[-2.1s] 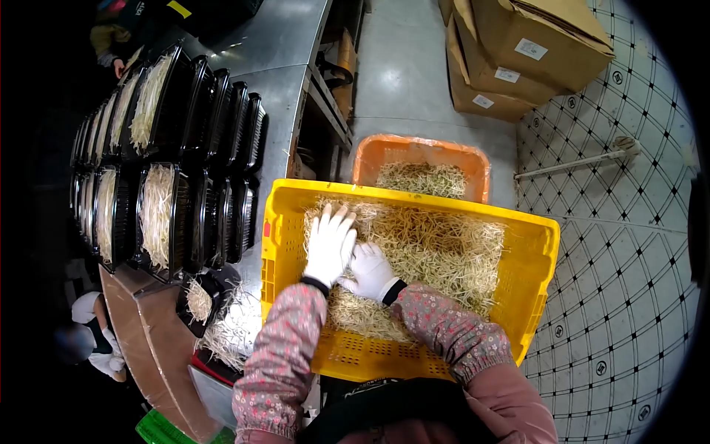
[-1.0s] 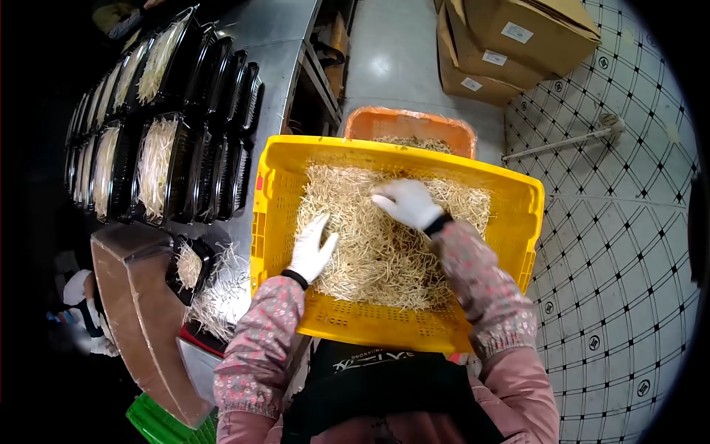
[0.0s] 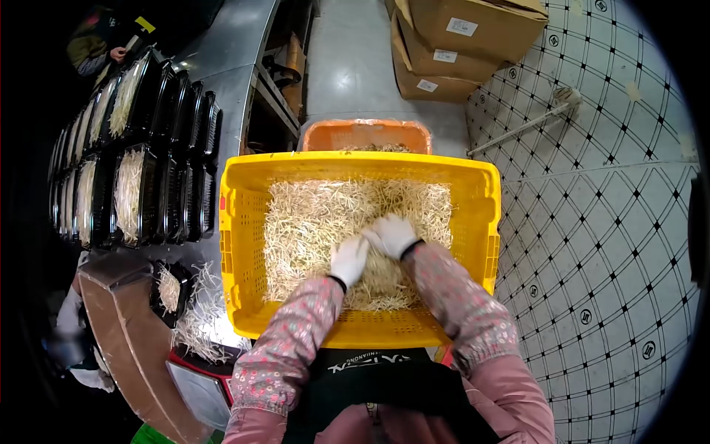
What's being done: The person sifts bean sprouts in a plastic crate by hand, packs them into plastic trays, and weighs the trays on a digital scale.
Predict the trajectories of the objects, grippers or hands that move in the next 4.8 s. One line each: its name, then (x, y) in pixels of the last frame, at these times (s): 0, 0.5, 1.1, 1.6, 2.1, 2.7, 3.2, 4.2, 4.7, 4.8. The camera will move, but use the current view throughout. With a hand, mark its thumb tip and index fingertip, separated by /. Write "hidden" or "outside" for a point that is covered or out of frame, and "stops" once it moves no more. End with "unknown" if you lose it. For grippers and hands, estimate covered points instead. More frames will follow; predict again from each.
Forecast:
left hand: (368, 251)/(364, 242) (379, 306)/(375, 265) (425, 295)/(412, 254) (391, 320)/(390, 273) (352, 316)/(364, 284) (343, 293)/(338, 263) (321, 290)/(310, 264) (297, 289)/(305, 281) (314, 287)/(311, 237) (314, 278)/(310, 231)
right hand: (364, 236)/(373, 234) (424, 294)/(448, 254) (434, 280)/(442, 246) (433, 284)/(440, 237) (386, 318)/(366, 288) (389, 294)/(387, 257) (400, 282)/(405, 259) (304, 274)/(301, 242) (338, 285)/(321, 233) (344, 265)/(329, 223)

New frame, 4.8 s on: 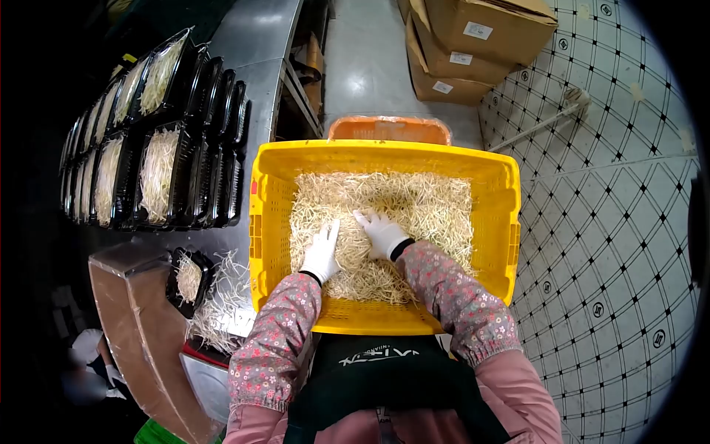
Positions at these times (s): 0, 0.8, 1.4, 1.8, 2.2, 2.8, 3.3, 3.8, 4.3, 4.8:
black plastic tray: (189, 281) (189, 281) (189, 281) (189, 281) (188, 282) (188, 370) (207, 423) (204, 416) stops
bunch of bean sprouts: hidden (362, 194) (326, 247) (339, 244) (333, 246) (183, 371) (210, 419) (200, 408) (198, 410) (200, 428)
left hand: (340, 268)/(338, 220) (322, 260)/(309, 254) (251, 298)/(258, 280) (191, 324)/(182, 321) (186, 306)/(186, 302) (201, 394)/(192, 387) (217, 434)/(209, 439) (210, 415)/(192, 412) (211, 414)/(190, 412) outside
right hand: (372, 254)/(357, 213) (352, 199)/(375, 195) (339, 260)/(330, 227) (341, 262)/(336, 212) (350, 260)/(345, 225) (206, 373)/(162, 356) (213, 411)/(202, 415) (207, 396)/(190, 388) (177, 386)/(174, 379) (162, 351)/(155, 349)

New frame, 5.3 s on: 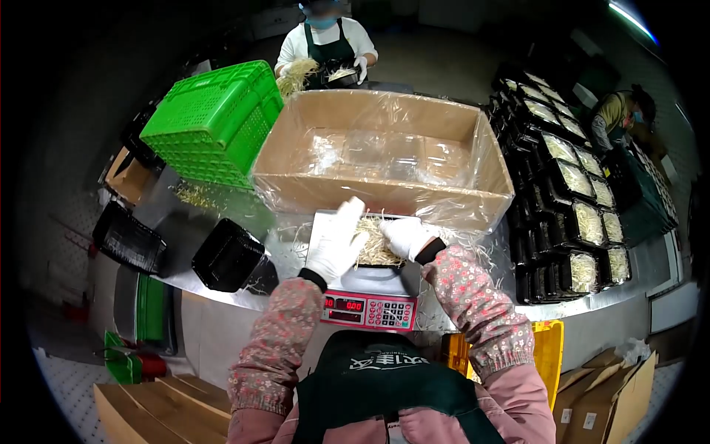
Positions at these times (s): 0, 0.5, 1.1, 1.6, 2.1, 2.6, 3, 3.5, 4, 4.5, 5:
black plastic tray: (227, 255) (227, 255) (222, 253) (440, 270) (466, 289) (474, 277) stops
left hand: (362, 235)/(359, 206) (349, 239)/(352, 215) (222, 268)/(214, 264) (433, 301)/(444, 294) (467, 318)/(469, 302) (317, 231)/(310, 215) (350, 246)/(351, 229) (382, 268)/(383, 228) (374, 258)/(371, 222) (329, 238)/(328, 218) (360, 244)/(364, 227)
right hand: (386, 237)/(387, 233) (466, 244)/(470, 234) (464, 245)/(458, 232) (460, 287)/(448, 248) (483, 287)/(485, 281) (405, 240)/(414, 209) (368, 252)/(359, 235) (401, 268)/(401, 228) (422, 234)/(423, 231) (389, 241)/(387, 227) (393, 245)/(382, 226)

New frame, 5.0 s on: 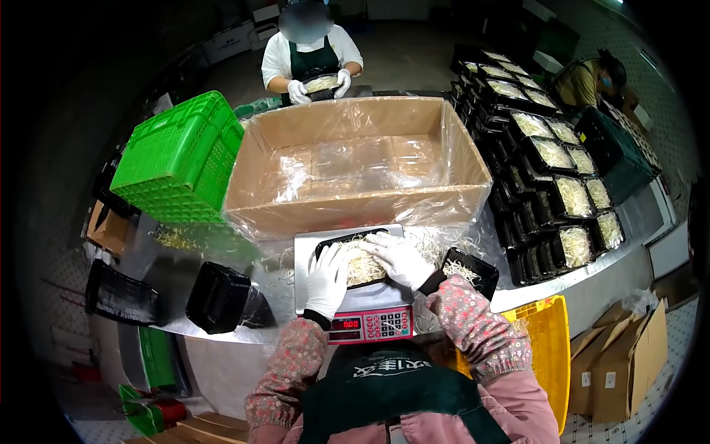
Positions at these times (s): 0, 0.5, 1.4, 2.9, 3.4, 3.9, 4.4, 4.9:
clear plastic lid: hidden hidden hidden (379, 169) (343, 171) (336, 234) (357, 256) (353, 258)
left hand: (344, 265)/(344, 248) (350, 263)/(349, 246) (375, 274)/(364, 233) (375, 266)/(379, 244) (267, 266)/(269, 254) (291, 244)/(289, 222) (318, 241)/(315, 235) (318, 247)/(322, 246)
right hand: (377, 260)/(362, 243) (355, 260)/(356, 241) (418, 227)/(411, 213) (379, 175)/(378, 173) (367, 173)/(368, 172) (401, 251)/(381, 237) (385, 233)/(386, 227) (376, 230)/(375, 233)

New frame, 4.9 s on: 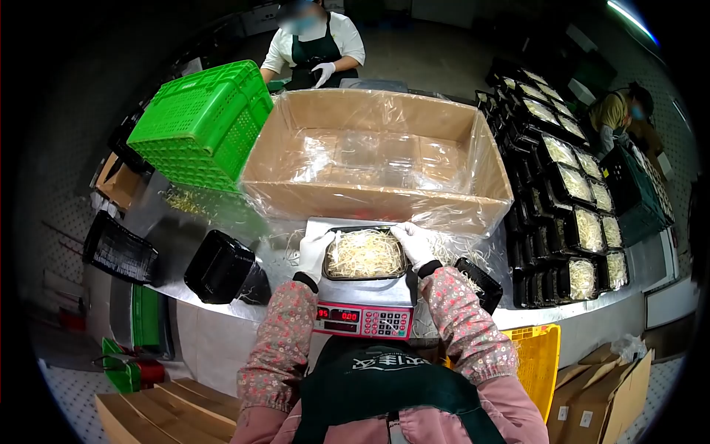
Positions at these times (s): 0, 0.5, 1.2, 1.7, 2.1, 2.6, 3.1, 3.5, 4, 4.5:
black plastic tray: (364, 253) (364, 251) (360, 254) (541, 280) (588, 271) stops
black plastic tray: (478, 285) (478, 285) (478, 285) (478, 285) (478, 285) (478, 285) (478, 285) (478, 285) (478, 285) (496, 274)
clear plastic lid: (364, 251) (364, 250) (361, 252) (543, 278) (590, 270) stops
bunch of bean sprouts: (364, 253) (364, 251) (359, 257) (541, 279) (588, 271) stops
left hand: (331, 233)/(334, 233) (333, 270)/(330, 271) (361, 269)/(366, 281) (419, 272)/(422, 275) (582, 252)/(589, 238) (589, 244)/(597, 234) (588, 241)/(594, 231) (553, 216)/(555, 205) (452, 325)/(470, 301) (487, 296)/(499, 282)
right hand: (392, 227)/(390, 230) (402, 265)/(406, 264) (355, 234)/(362, 222) (564, 291)/(572, 282) (607, 290)/(602, 295) (585, 273)/(605, 263) (587, 270)/(604, 259) (595, 318)/(611, 316) (484, 367)/(507, 359) (479, 426)/(499, 429)

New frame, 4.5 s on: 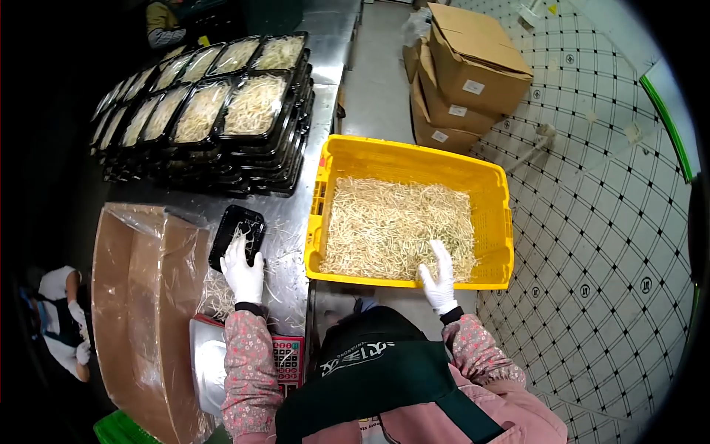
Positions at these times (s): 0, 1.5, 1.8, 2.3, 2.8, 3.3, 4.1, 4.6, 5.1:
left hand: (258, 254)/(243, 239) (337, 244)/(330, 251) (321, 256)/(323, 257) (319, 287)/(312, 283) (315, 269)/(318, 269) (324, 250)/(326, 257) (356, 200)/(359, 197) (426, 220)/(418, 214) (401, 218)/(394, 220)
right hand: (421, 267)/(433, 242) (349, 202)/(352, 182) (345, 198)/(350, 182) (345, 214)/(349, 203) (352, 225)/(354, 213) (360, 215)/(364, 201) (392, 207)/(396, 187) (445, 257)/(439, 222) (452, 205)/(462, 197)

